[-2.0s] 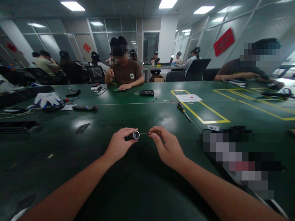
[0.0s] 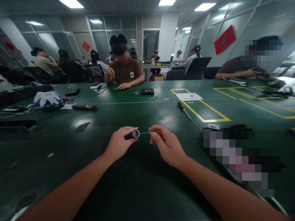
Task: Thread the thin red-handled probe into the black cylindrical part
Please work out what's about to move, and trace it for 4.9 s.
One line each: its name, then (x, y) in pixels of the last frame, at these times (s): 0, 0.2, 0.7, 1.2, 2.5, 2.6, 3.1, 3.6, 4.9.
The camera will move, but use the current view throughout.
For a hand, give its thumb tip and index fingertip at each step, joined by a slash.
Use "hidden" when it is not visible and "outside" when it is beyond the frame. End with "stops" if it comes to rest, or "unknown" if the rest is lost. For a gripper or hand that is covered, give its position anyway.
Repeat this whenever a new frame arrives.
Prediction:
left hand: (136, 139)/(138, 129) (136, 138)/(139, 129) (135, 138)/(139, 129) (136, 138)/(139, 128) (135, 137)/(137, 128) (135, 137)/(138, 128) (134, 137)/(136, 127) (134, 136)/(136, 127) (132, 134)/(135, 126)
right hand: (152, 133)/(148, 131) (154, 129)/(149, 134) (156, 124)/(154, 126) (158, 123)/(155, 126) (159, 121)/(156, 125) (158, 123)/(155, 126) (155, 125)/(152, 127) (153, 128)/(150, 128) (159, 122)/(157, 125)

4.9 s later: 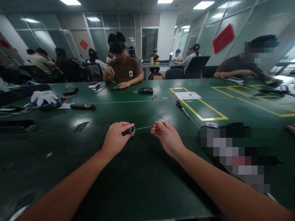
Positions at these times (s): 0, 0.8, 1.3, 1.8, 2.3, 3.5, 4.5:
black cylindrical part with silver rim: (130, 131) (131, 133) (130, 132) (130, 132) (129, 129) (131, 139) (124, 131)
small round gray insert: hidden hidden (133, 131) (134, 135) (137, 140) hidden hidden
left hand: (131, 133)/(134, 125) (132, 134)/(137, 128) (132, 134)/(135, 127) (132, 134)/(134, 126) (132, 132)/(133, 122) (137, 139)/(137, 139) (131, 131)/(130, 131)
right hand: (158, 121)/(156, 124) (155, 125)/(153, 125) stops

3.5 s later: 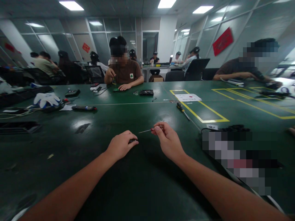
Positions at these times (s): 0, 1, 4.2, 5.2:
black cylindrical part with silver rim: (132, 141) (124, 133) hidden hidden
left hand: (138, 141)/(138, 140) (131, 132)/(131, 132) unknown
right hand: (156, 126)/(153, 127) (155, 127)/(152, 128) (152, 130)/(149, 131) (151, 130)/(148, 132)

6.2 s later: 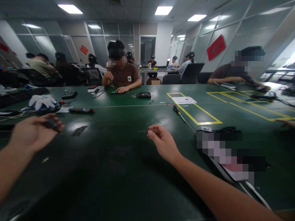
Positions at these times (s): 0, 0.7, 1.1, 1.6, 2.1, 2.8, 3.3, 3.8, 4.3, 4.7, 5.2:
black cylindrical part with silver rim: (52, 123) (138, 140) (137, 139) (136, 138) (136, 138) (136, 139) stops
thin red-handled probe: (148, 131) (156, 132) (150, 136) (149, 138) (148, 137) (148, 137) (146, 138) (148, 134) (152, 131) (150, 132) (146, 137)
left hand: (49, 120)/(56, 115) (143, 147)/(142, 135) (141, 145)/(142, 135) (140, 144)/(141, 134) (140, 144)/(141, 134) (140, 144)/(141, 134) (139, 144)/(140, 134) (137, 142)/(139, 132) stops
right hand: (149, 131)/(148, 129) (163, 127)/(159, 126) (153, 135)/(150, 133) (152, 139)/(150, 137) (151, 138)/(148, 136) (152, 137)/(149, 134) (148, 142)/(145, 138) (152, 132)/(150, 131) (158, 123)/(155, 127) (154, 127)/(152, 128) (150, 135)/(145, 136)

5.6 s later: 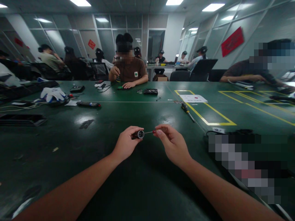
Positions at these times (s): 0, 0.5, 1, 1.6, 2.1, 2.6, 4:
right hand: (157, 130)/(155, 128) (157, 130)/(152, 132) (158, 129)/(155, 128) (163, 126)/(160, 126) (158, 132)/(152, 135) (161, 125)/(158, 127) (162, 125)/(158, 126)

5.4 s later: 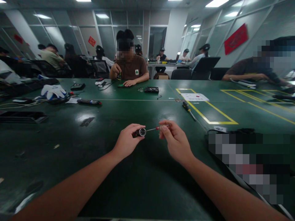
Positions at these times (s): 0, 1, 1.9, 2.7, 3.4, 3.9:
right hand: (162, 126)/(159, 124) (165, 120)/(160, 124) (160, 129)/(156, 128) (158, 132)/(154, 129) (158, 133)/(154, 130) (157, 134)/(153, 131)

